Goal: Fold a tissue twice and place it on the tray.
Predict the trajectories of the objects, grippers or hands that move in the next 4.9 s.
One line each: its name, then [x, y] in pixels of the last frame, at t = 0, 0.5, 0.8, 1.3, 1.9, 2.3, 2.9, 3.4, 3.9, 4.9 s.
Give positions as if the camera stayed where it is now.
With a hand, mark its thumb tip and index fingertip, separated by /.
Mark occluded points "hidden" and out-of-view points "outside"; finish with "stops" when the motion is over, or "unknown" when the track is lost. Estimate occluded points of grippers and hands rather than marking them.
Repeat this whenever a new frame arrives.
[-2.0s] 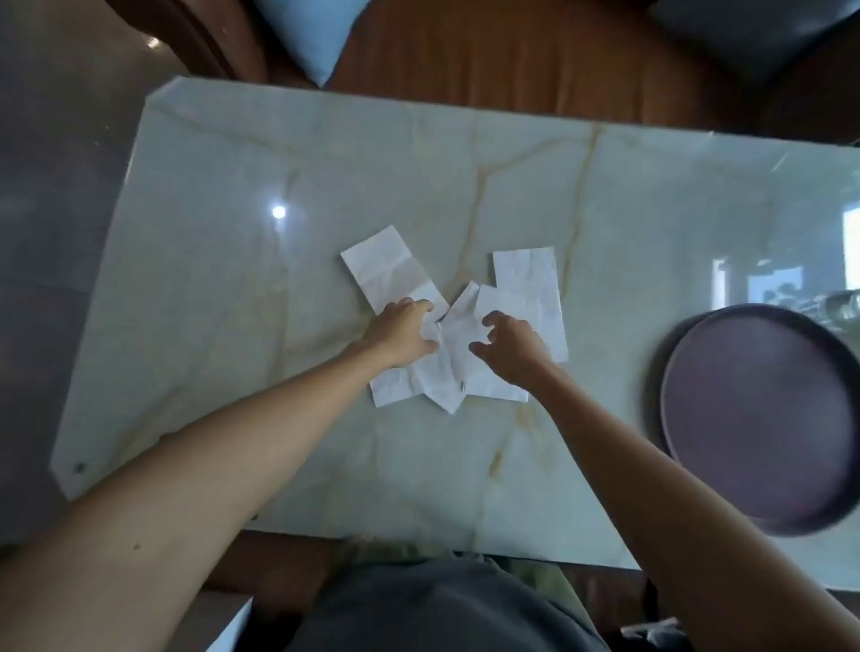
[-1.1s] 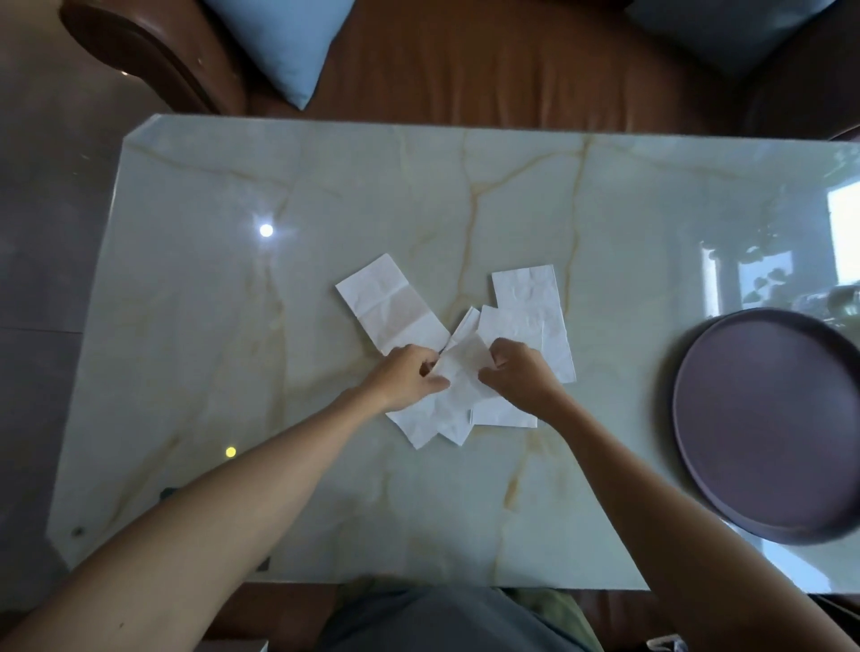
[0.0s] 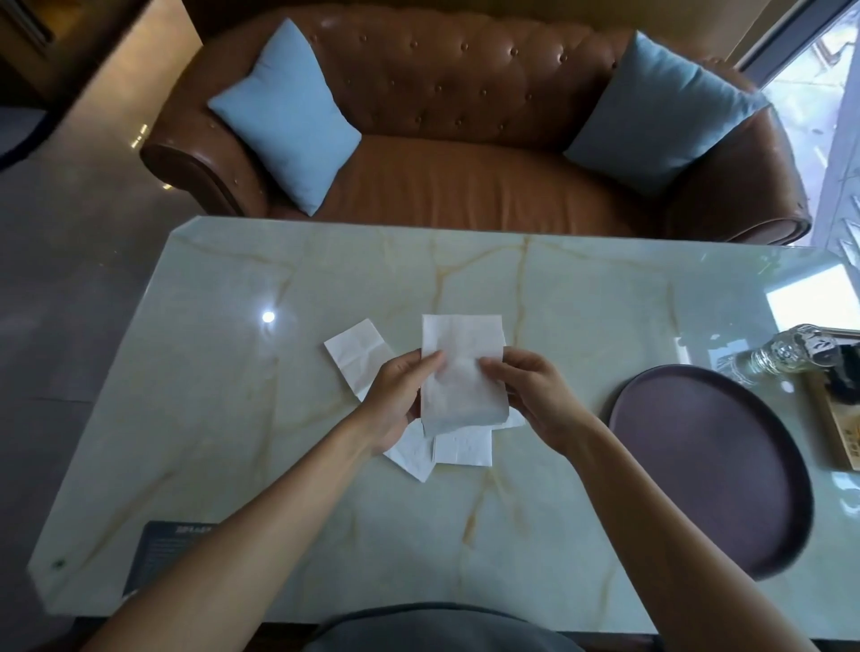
white paper tissue: [464, 371] [477, 374] [478, 371] [473, 356] [469, 360] [465, 353] [467, 353] [465, 357] [466, 354] [471, 381]
left hand: [443, 355]/[455, 361] [444, 357]/[462, 346] [432, 347]/[456, 344] [427, 325]/[444, 317] [443, 356]/[437, 323] [443, 363]/[447, 333] [448, 378]/[449, 334] [441, 353]/[448, 342] [442, 339]/[444, 344] [452, 352]/[465, 359]
right hand: [483, 363]/[470, 365] [500, 354]/[484, 345] [511, 347]/[502, 340] [489, 351]/[489, 352] [495, 351]/[493, 344] [492, 352]/[481, 337] [490, 359]/[483, 340] [491, 350]/[486, 340] [482, 343]/[485, 347] [474, 328]/[486, 363]

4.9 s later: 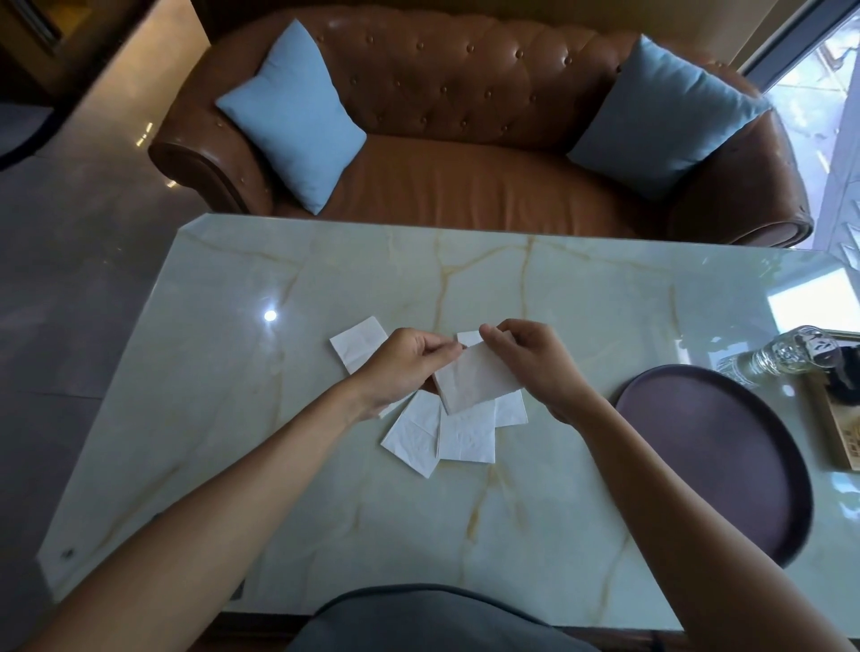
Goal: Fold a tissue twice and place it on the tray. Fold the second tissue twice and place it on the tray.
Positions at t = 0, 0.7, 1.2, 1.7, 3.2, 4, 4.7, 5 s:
white paper tissue: [478, 375] [480, 381] [482, 344] [504, 376] [696, 456] [688, 453] stops
white paper tissue: [468, 429] [468, 429] [468, 429] [468, 429] [468, 429] [468, 429] [468, 409] [476, 407]
left hand: [459, 347]/[472, 354] [454, 374]/[465, 367] [462, 340]/[475, 351] [483, 350]/[489, 357] [684, 473]/[678, 449] [547, 381]/[525, 371] [461, 387]/[441, 384] [463, 376]/[452, 388]
right hand: [481, 324]/[492, 359] [526, 306]/[521, 316] [481, 375]/[481, 384] [519, 405]/[516, 418] [711, 483]/[708, 502] [576, 379]/[586, 384] [487, 402]/[493, 405] [491, 389]/[503, 391]

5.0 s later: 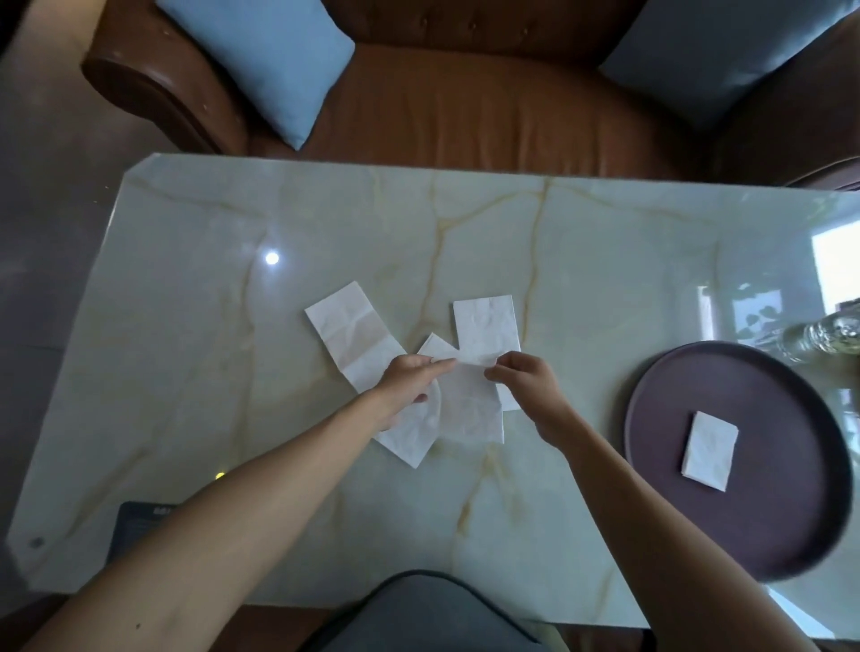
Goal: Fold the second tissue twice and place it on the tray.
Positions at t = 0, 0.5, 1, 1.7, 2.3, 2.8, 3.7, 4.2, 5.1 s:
white paper tissue: [470, 394] [464, 368] [473, 381] [530, 413] [510, 379] [507, 358] [515, 350] [545, 387] [613, 388]
left hand: [456, 360]/[443, 370] [455, 353]/[446, 307] [474, 357]/[473, 353] [480, 364]/[499, 382] [483, 357]/[493, 355] [489, 328]/[515, 345] [507, 349]/[518, 346] [544, 350]/[537, 352] [579, 379]/[569, 374]
right hand: [488, 376]/[502, 381] [499, 353]/[505, 327] [520, 359]/[520, 358] [572, 353]/[558, 363] [559, 401]/[554, 405] [536, 373]/[525, 369] [537, 371]/[530, 384] [561, 351]/[568, 370] [640, 399]/[623, 393]

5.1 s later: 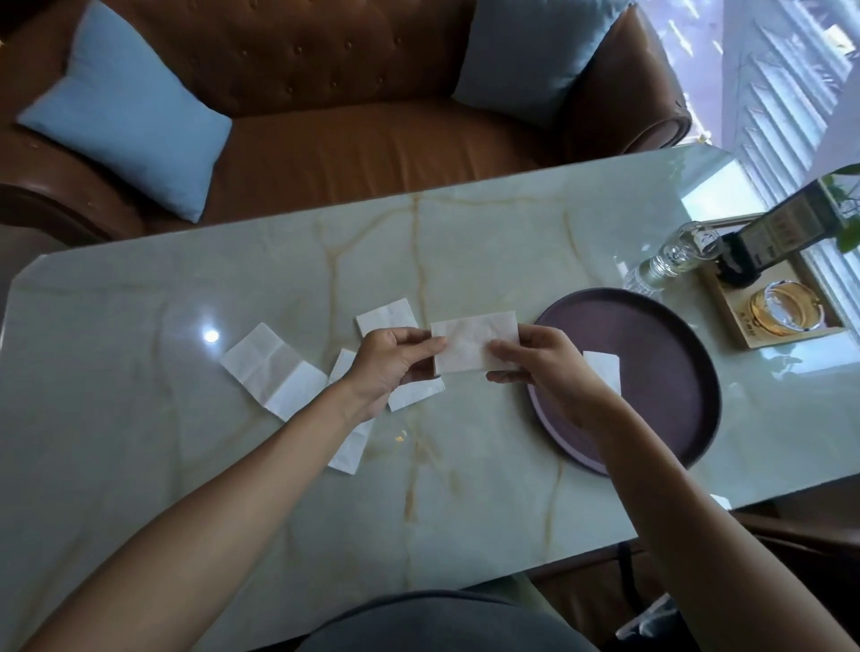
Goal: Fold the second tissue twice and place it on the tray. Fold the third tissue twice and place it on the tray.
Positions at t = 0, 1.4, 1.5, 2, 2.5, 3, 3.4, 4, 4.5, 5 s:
white paper tissue: [474, 343] [608, 379] stops
white paper tissue: [399, 350] [399, 350] [399, 350] [399, 350] [399, 350] [399, 350] [399, 350] [400, 357] [387, 337] [382, 343]
left hand: [444, 342]/[442, 343] [601, 352]/[607, 347] [600, 352]/[605, 348] [591, 354]/[598, 348] [567, 327]/[568, 321] [385, 322]/[374, 316] [338, 367]/[328, 365] [382, 361]/[376, 364] [365, 341]/[368, 341] [357, 335]/[363, 327]
right hand: [493, 344]/[482, 344] [621, 410]/[617, 409] [622, 411]/[615, 411] [620, 404]/[613, 415] [603, 359]/[612, 372] [434, 333]/[447, 303] [400, 359]/[421, 332] [408, 364]/[413, 365] [401, 346]/[395, 342] [397, 321]/[390, 339]

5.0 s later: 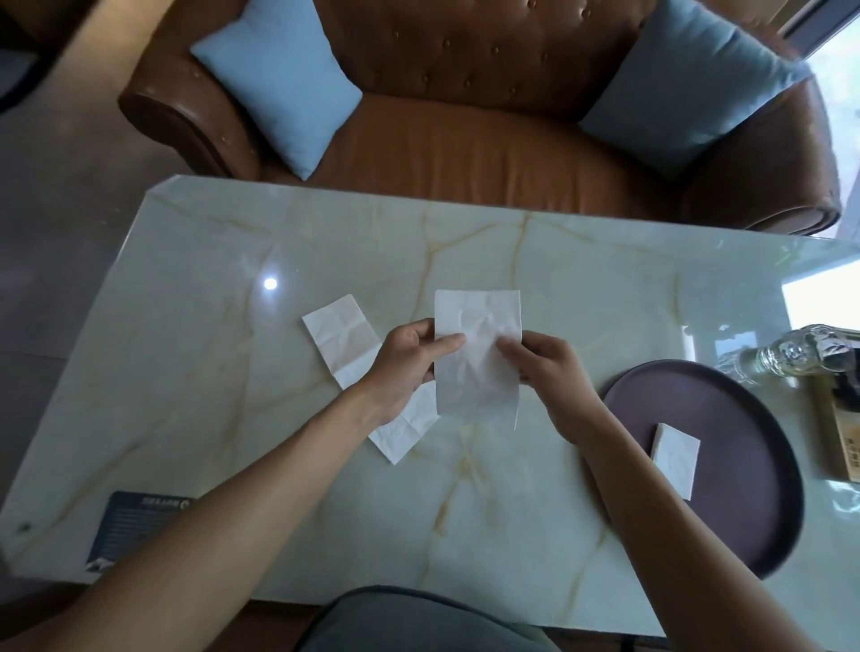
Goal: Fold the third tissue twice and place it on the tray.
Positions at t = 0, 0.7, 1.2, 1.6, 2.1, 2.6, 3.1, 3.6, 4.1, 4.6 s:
white paper tissue: [477, 355] [496, 339] [492, 377] [490, 372] [483, 369] [480, 371] [478, 360] [477, 365] [479, 358] [490, 366]
left hand: [462, 341]/[466, 334] [473, 340]/[482, 330] [454, 345]/[480, 343] [446, 307]/[492, 345] [471, 338]/[478, 335] [463, 348]/[466, 338] [467, 363]/[468, 319] [466, 375]/[469, 339] [468, 344]/[471, 337] [469, 349]/[475, 347]
right hand: [503, 340]/[489, 354] [525, 346]/[508, 347] [535, 356]/[528, 356] [531, 350]/[533, 352] [512, 347]/[506, 344] [513, 348]/[507, 343] [509, 354]/[519, 316] [507, 368]/[501, 345] [511, 354]/[510, 351] [513, 348]/[512, 351]

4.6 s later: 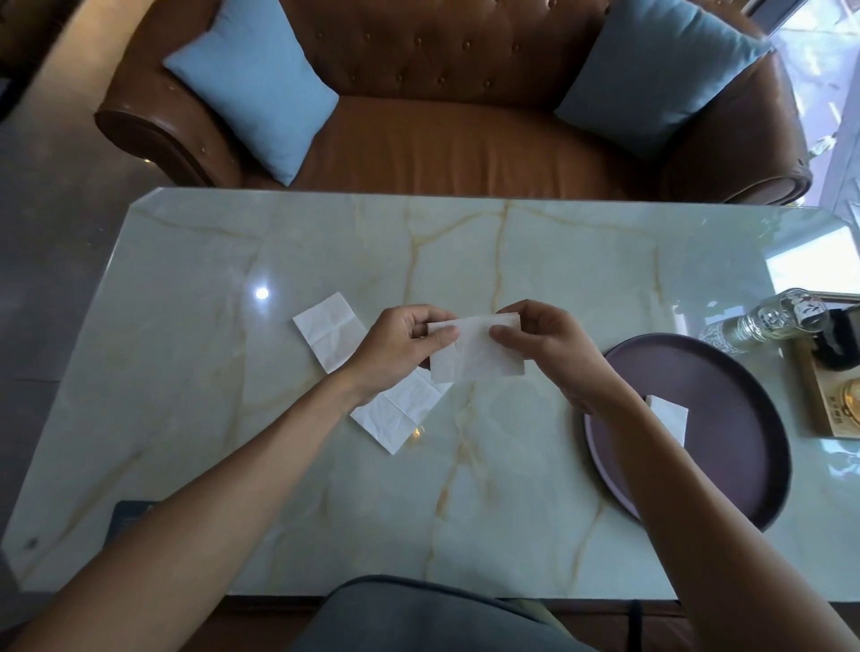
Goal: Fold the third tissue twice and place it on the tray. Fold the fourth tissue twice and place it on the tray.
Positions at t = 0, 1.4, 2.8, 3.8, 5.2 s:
white paper tissue: [476, 348] [485, 342] [719, 405] [687, 427] [657, 426]
left hand: [454, 331]/[460, 330] [460, 344]/[467, 351] [677, 378]/[670, 370] [655, 418]/[645, 408] [397, 365]/[378, 353]
right hand: [496, 328]/[495, 331] [505, 337]/[492, 345] [705, 441]/[708, 437] [686, 450]/[681, 453] [448, 373]/[467, 354]

